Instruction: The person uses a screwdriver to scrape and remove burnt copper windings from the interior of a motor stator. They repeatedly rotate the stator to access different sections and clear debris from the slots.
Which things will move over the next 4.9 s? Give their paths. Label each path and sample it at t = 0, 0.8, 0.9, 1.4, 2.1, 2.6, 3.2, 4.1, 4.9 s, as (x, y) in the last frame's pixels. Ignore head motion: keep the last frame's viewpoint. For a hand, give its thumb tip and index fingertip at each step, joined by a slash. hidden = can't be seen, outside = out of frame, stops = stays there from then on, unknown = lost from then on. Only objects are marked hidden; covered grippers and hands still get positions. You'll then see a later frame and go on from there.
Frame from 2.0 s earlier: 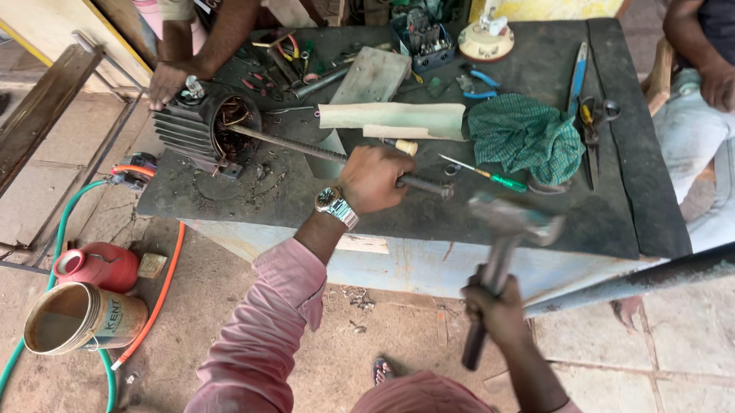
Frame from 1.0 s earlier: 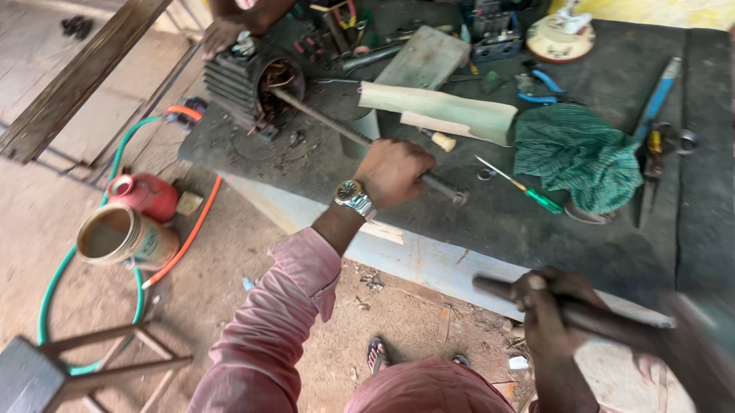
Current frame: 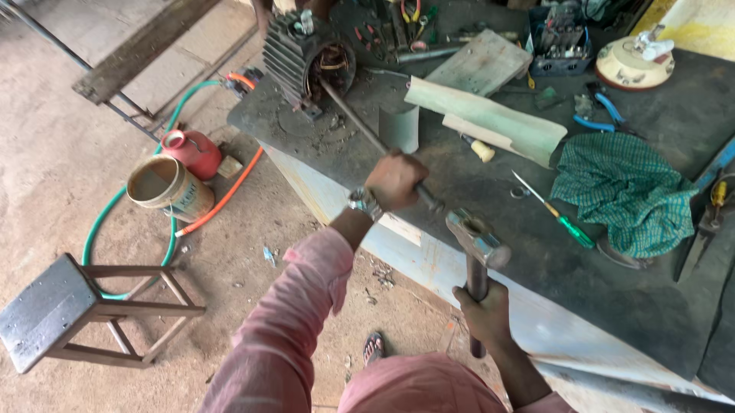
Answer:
steel-handled sledge hammer: (477, 267) (523, 219) (517, 222) (526, 223) stops
long ribbed steel rod: (382, 147) (383, 154) (376, 152) (374, 128) (423, 147) (447, 161) (446, 158) (444, 144) outside
black finned motor stator: (309, 61) (309, 61) (309, 61) (309, 61) (309, 61) (309, 61) (309, 61) (309, 61) outside
left hand: (415, 188)/(414, 191) (448, 255)/(447, 246) (445, 259)/(456, 243) (428, 237)/(447, 219) (407, 171)/(411, 166) (440, 208)/(442, 196) (477, 270)/(494, 271) (427, 218)/(440, 199) (300, 80)/(296, 69)
right hand: (457, 290)/(465, 299) (514, 227)/(525, 214) (504, 216)/(510, 207) (468, 254)/(470, 272) (503, 299)/(514, 291) (544, 345)/(552, 341) (516, 336)/(521, 345) (493, 297)/(509, 310) (412, 167)/(419, 163)

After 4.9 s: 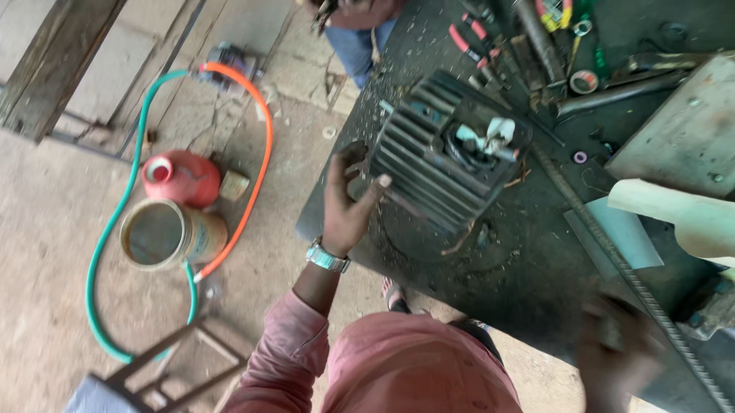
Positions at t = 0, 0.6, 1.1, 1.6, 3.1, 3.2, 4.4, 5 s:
long ribbed steel rod: (626, 272) (626, 272) (626, 272) (626, 272) (626, 272) (626, 272) outside outside
black finned motor stator: (448, 155) (445, 153) (432, 174) (442, 176) (475, 130) (486, 137) (566, 164) (593, 159)
left hand: (381, 177)/(362, 148) (391, 155)/(390, 137) (377, 180)/(363, 157) (394, 141)/(383, 140) (454, 65)/(432, 57) (475, 59)/(453, 48) (556, 146)/(526, 103) (535, 200)/(569, 171)
right hand: (595, 307)/(604, 296) (453, 212)/(464, 200) (448, 241)/(457, 226) (469, 218)/(472, 207) (559, 73)/(562, 67) (575, 102)/(580, 94) (602, 220)/(601, 208) (614, 241)/(615, 232)

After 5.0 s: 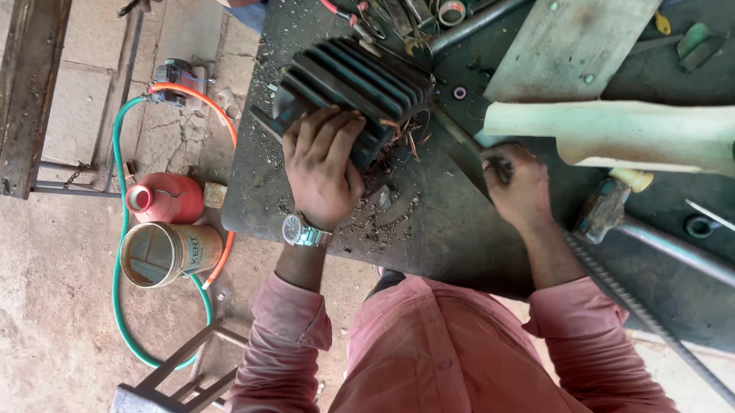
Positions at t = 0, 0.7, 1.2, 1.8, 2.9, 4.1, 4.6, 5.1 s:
long ribbed steel rod: (563, 235) (529, 190) stops
black finned motor stator: (350, 101) (348, 99) (353, 97) (348, 92) (350, 79) (308, 59) (311, 63) (323, 63)
green-handled screwdriver: (712, 215) (712, 215) (591, 197) (460, 178) (409, 162) (321, 124) (340, 113) (342, 124)
left hand: (342, 153)/(355, 117) (349, 160)/(340, 142) (344, 148)/(338, 132) (359, 92)/(353, 87) (376, 86)/(348, 102) outside/(230, 21) outside/(243, 17) outside/(248, 22)
right hand: (486, 160)/(485, 151) outside (627, 213)/(641, 198) (474, 204)/(474, 180) (410, 182)/(411, 166) (359, 162)/(373, 166) (385, 138)/(404, 126) (364, 153)/(378, 145)

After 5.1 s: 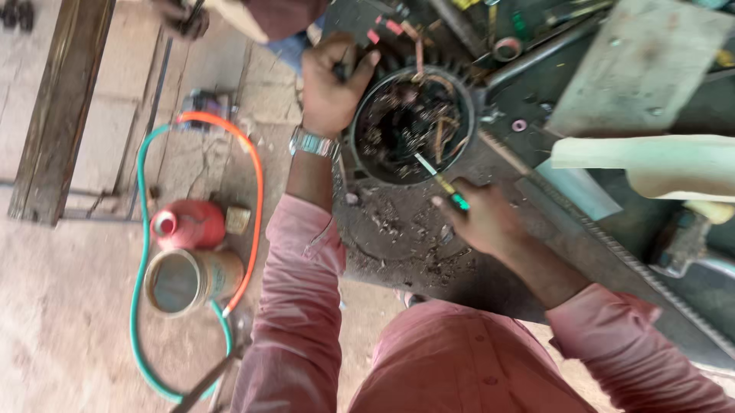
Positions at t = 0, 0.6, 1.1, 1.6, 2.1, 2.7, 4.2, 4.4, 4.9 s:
green-handled screwdriver: (443, 184) (428, 209) (472, 211) (439, 197) (444, 191) (463, 216) (459, 191) (473, 188) (465, 204)
left hand: (375, 56)/(341, 76) (365, 67)/(332, 83) (367, 74)/(341, 90) (363, 90)/(337, 100) (369, 95)/(344, 107) (368, 80)/(344, 94) (361, 72)/(336, 82) (362, 79)/(335, 90) (367, 74)/(338, 87)
right hand: (436, 202)/(448, 193) (441, 210)/(455, 208) (482, 233)/(478, 208) (442, 212)/(452, 212) (451, 200)/(450, 189) (470, 233)/(470, 224) (464, 230)/(470, 190) (482, 207)/(481, 184) (470, 225)/(462, 200)

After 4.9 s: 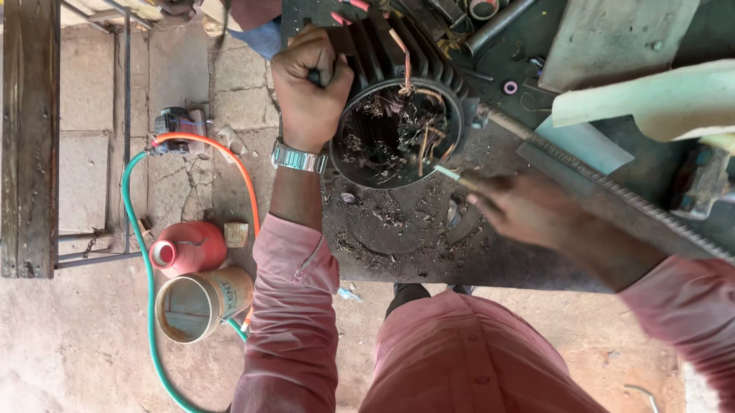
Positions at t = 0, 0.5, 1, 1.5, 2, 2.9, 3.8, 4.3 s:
green-handled screwdriver: (465, 181) (418, 202) (450, 226) (442, 212) (450, 201) (429, 182) (455, 194) (484, 220)
left hand: (341, 61)/(313, 80) (339, 56)/(311, 74) (338, 57)/(313, 70) (337, 60)/(310, 78) (336, 55)/(310, 71) (334, 53)/(313, 72) (323, 53)/(305, 69) (328, 63)/(308, 81)
right hand: (474, 203)/(462, 178) (420, 225)/(420, 195) (456, 257)/(452, 217) (440, 232)/(439, 195) (461, 222)/(451, 191) (427, 198)/(432, 207) (458, 211)/(452, 198) (495, 241)/(490, 222)

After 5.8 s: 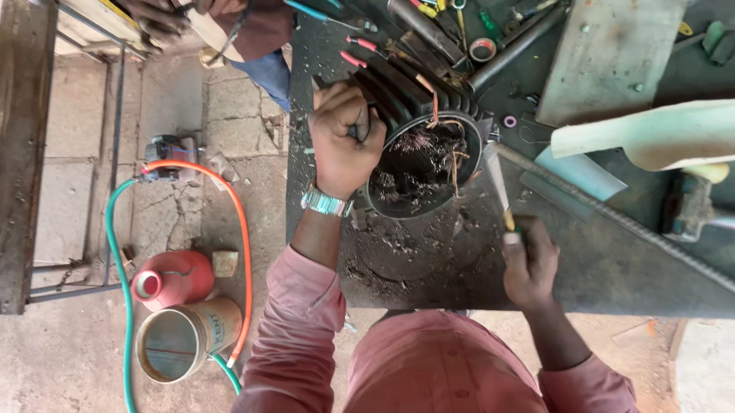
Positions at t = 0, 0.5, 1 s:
green-handled screwdriver: (508, 215) (476, 222) (491, 228)
left hand: (373, 113)/(349, 131) (370, 105)/(348, 122) (363, 98)/(343, 108)
right hand: (516, 234)/(510, 225) (478, 240)/(482, 218) (496, 244)/(499, 233)

